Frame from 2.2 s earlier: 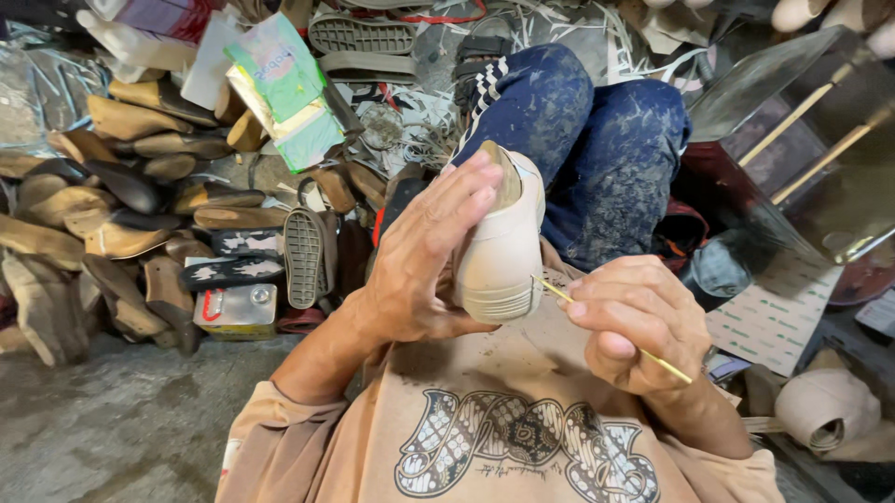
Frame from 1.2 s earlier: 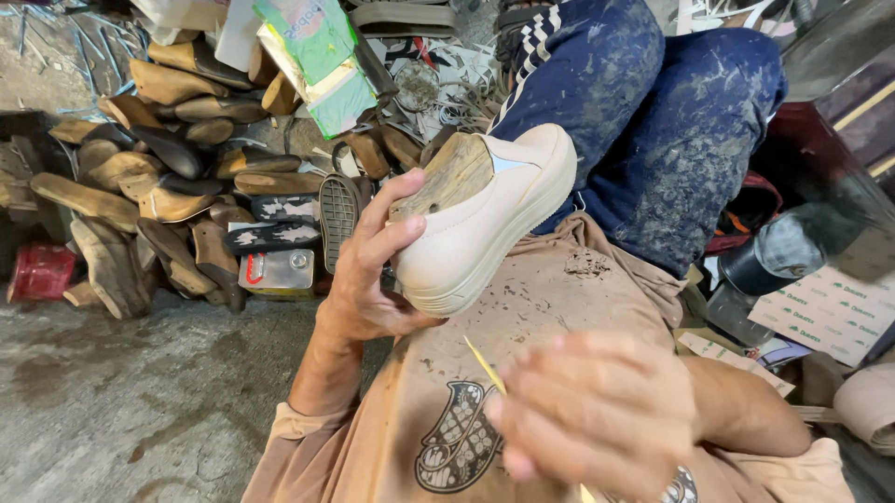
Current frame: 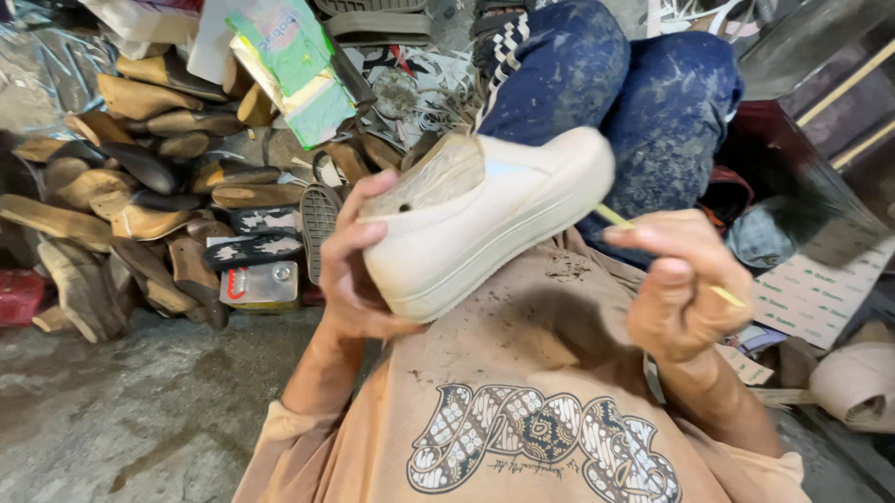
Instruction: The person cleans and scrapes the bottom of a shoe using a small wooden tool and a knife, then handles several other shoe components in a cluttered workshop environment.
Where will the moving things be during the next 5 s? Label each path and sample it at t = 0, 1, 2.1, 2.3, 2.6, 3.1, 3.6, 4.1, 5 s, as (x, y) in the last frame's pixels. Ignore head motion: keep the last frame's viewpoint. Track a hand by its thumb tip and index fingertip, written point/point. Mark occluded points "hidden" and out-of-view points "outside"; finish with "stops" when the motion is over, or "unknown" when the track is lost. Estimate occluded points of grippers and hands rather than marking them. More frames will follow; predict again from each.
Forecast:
thin wooden stick: (668, 256) (636, 226) (644, 477) (645, 377) (673, 227) (693, 225) (761, 204) (772, 206) (767, 365)
cream shoe upper on wooden last: (478, 207) (607, 158) (600, 146) (601, 157) (599, 160) (599, 162) (599, 165) (587, 172) (610, 165)
beige rubber sole: (506, 247) (617, 199) (613, 189) (614, 196) (611, 201) (609, 205) (613, 207) (596, 214) (620, 210)
left hand: (445, 327)/(393, 232) (537, 227)/(537, 169) (587, 226)/(628, 126) (581, 237)/(631, 140) (579, 235)/(633, 145) (576, 229)/(633, 151) (575, 234)/(629, 156) (638, 235)/(673, 149) (672, 216)/(680, 153)
right hand: (675, 275)/(632, 239) (627, 226)/(619, 210) outside (643, 413)/(659, 395) (671, 234)/(652, 220) (701, 225)/(678, 221) (769, 204)/(735, 204) (781, 205)/(738, 205) (792, 403)/(774, 391)

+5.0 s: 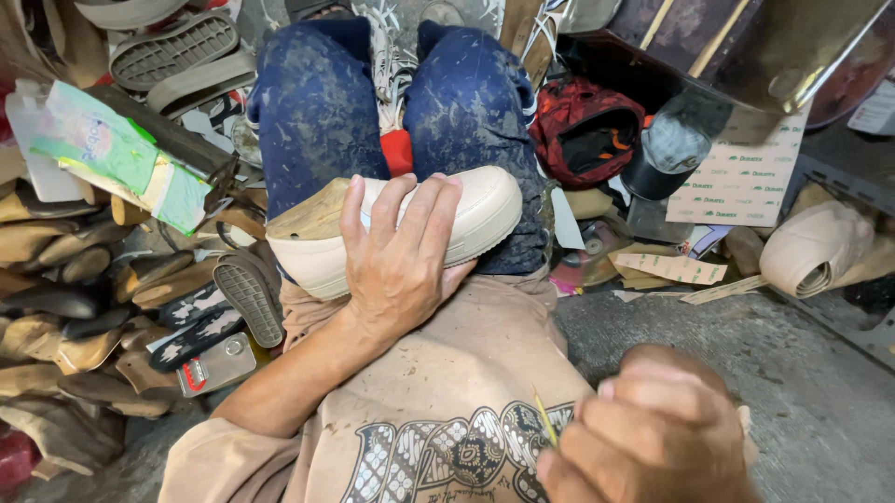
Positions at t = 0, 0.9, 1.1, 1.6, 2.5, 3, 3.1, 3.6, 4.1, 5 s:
thin wooden stick: (550, 430) (559, 239) (574, 225) (587, 190) (489, 299) (467, 306) (462, 303) (491, 395) (497, 470) (470, 405)
cream shoe upper on wooden last: (392, 224) (395, 222) (395, 221) (396, 219) (393, 284) (385, 295) (374, 301) (343, 310) (387, 305) (327, 307)
beige rubber sole: (420, 265) (415, 263) (418, 263) (415, 262) (436, 384) (419, 390) (406, 396) (388, 375) (427, 397) (362, 393)
left hand: (481, 246)/(455, 187) (486, 253)/(457, 192) (482, 256)/(457, 192) (484, 254)/(457, 192) (440, 376)/(314, 341) (423, 386)/(340, 348) (419, 400)/(311, 399) (387, 401)/(238, 383) (434, 396)/(369, 371) (368, 413)/(256, 391)
right hand: (563, 479)/(560, 455) (558, 244)/(538, 230) (575, 225)/(548, 221) (596, 188)/(564, 195) (461, 367)/(470, 300) (447, 383)/(448, 306) (443, 385)/(444, 307) (495, 431)/(466, 382) (488, 497)/(466, 447) (470, 436)/(449, 390)

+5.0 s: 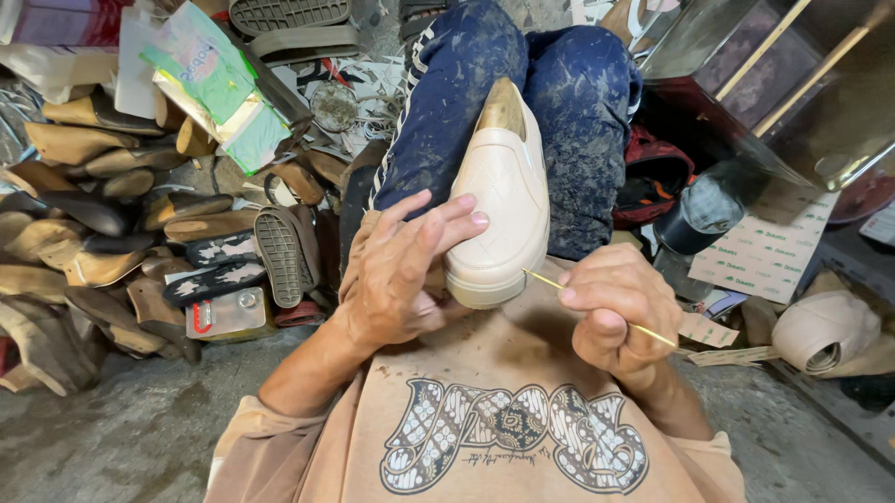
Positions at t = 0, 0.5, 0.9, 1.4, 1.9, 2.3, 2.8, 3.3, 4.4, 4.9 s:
thin wooden stick: (601, 309) (543, 273) (544, 221) outside hidden hidden hidden hidden hidden hidden
cream shoe upper on wooden last: (499, 189) (460, 182) (450, 176) (457, 197) (452, 198) (470, 212) (424, 215) (447, 244) (321, 204) (309, 211)
beige rubber sole: (492, 286) (493, 226) (479, 225) (483, 235) (482, 225) (495, 256) (479, 303) (479, 303) (447, 242) (453, 226)
left hand: (485, 312)/(436, 237) (448, 290)/(353, 217) (429, 286)/(328, 205) (450, 238)/(438, 163) (472, 204)/(465, 143) (467, 204)/(477, 163) (400, 223)/(406, 177) (356, 286)/(350, 180) (270, 186)/(318, 173) (249, 194)/(303, 162)
right hand: (608, 326)/(570, 303) (554, 282)/(514, 265) (565, 217)/(523, 217) outside unknown

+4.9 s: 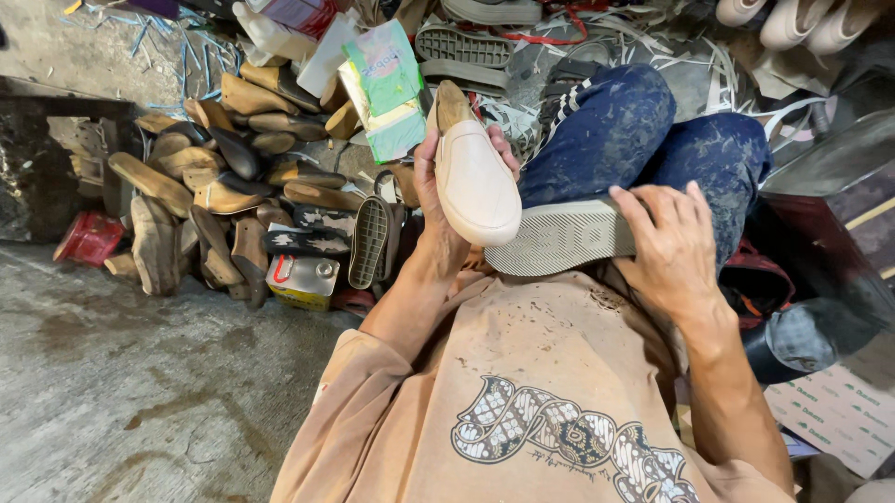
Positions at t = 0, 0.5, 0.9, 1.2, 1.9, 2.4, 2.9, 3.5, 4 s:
cream shoe upper on wooden last: (471, 170) (485, 161) (546, 154) (642, 263) outside outside hidden hidden outside
beige rubber sole: (571, 236) (610, 268) (633, 267) (633, 267) (566, 191) (428, 141) (309, 227) (347, 251) (340, 248)
left hand: (435, 139)/(485, 130) (445, 130)/(522, 115) (520, 183)/(582, 145) (646, 439)/(713, 400) (557, 212)/(548, 173) (439, 161)/(424, 152) (332, 242)/(324, 244) (326, 241)/(344, 248) (360, 205)/(366, 206)
right hand: (630, 263)/(621, 199) (652, 289)/(688, 243) (658, 296)/(644, 255) (684, 309)/(626, 293) outside outside (727, 158)/(745, 131) (713, 151)/(725, 126) (711, 142)/(716, 117)

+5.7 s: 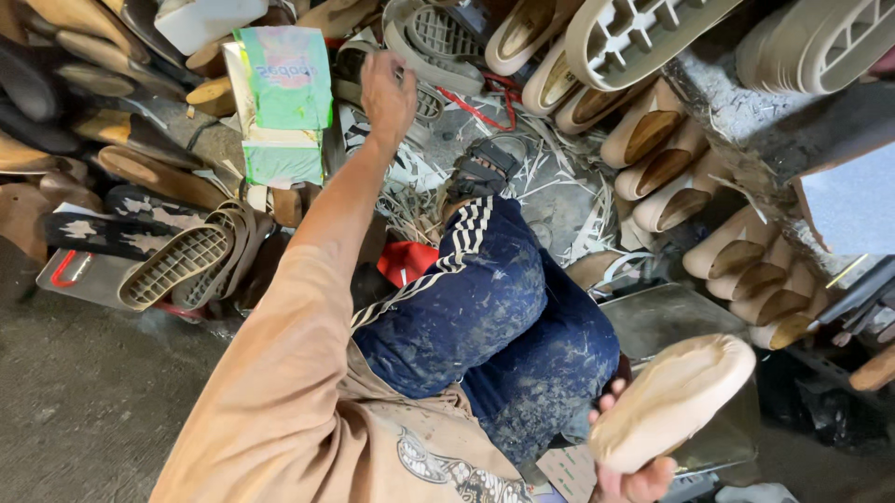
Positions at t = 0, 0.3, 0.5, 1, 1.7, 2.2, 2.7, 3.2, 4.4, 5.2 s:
cream shoe upper on wooden last: (671, 402) (580, 395) (585, 389) (612, 415) (537, 484) (520, 467) (480, 430) (508, 382) (512, 388) (530, 425)
beige rubber sole: (413, 98) (388, 85) (389, 77) (329, 207) (398, 307) (374, 303) (379, 217) stops
left hand: (408, 74)/(404, 71) (435, 40)/(412, 40) (428, 75)/(402, 47) (257, 183)/(245, 151) (300, 359)/(377, 316) (337, 323)/(409, 305) (468, 391)/(488, 333) (532, 398)/(544, 344) (540, 392)/(553, 343) (543, 387)/(577, 384)
right hand: (667, 469)/(633, 396) (552, 446)/(621, 421) (553, 439)/(621, 414) (588, 482)/(615, 439) outside/(488, 483) outside/(464, 464) (500, 499)/(479, 418) (894, 367)/outside unknown

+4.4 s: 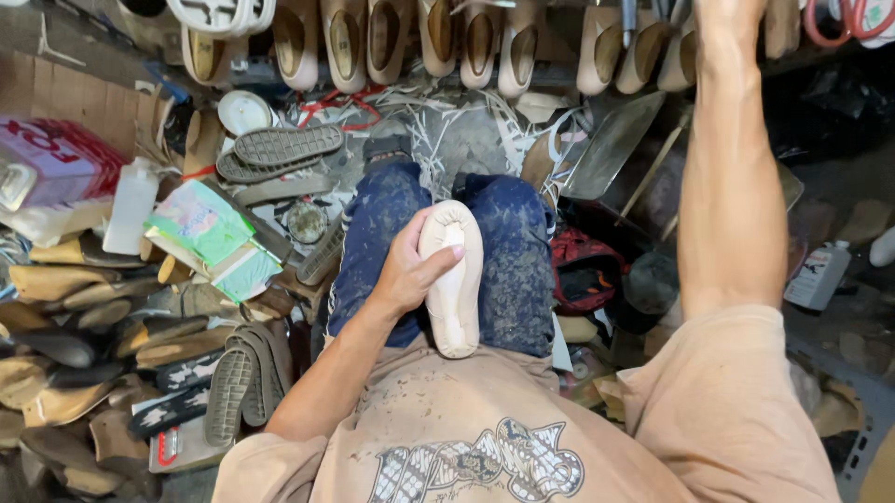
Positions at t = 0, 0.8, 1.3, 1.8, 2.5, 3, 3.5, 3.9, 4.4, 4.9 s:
cream shoe upper on wooden last: (452, 278) (466, 288) (461, 291) (462, 301) (462, 316) (459, 311) (452, 310) (443, 311) (447, 307) (443, 301)
wide-bladed knife: hidden (505, 290) (502, 273) (493, 243) (488, 255) (484, 260) (493, 280) (566, 262) (506, 267) (506, 263)
left hand: (464, 262)/(453, 221) (434, 250)/(484, 232) (428, 262)/(489, 243) (429, 268)/(484, 251) (422, 274)/(490, 265) (409, 271)/(489, 258) (403, 277)/(485, 260) (468, 290)/(444, 247) (461, 269)/(460, 262) (463, 285)/(429, 262)

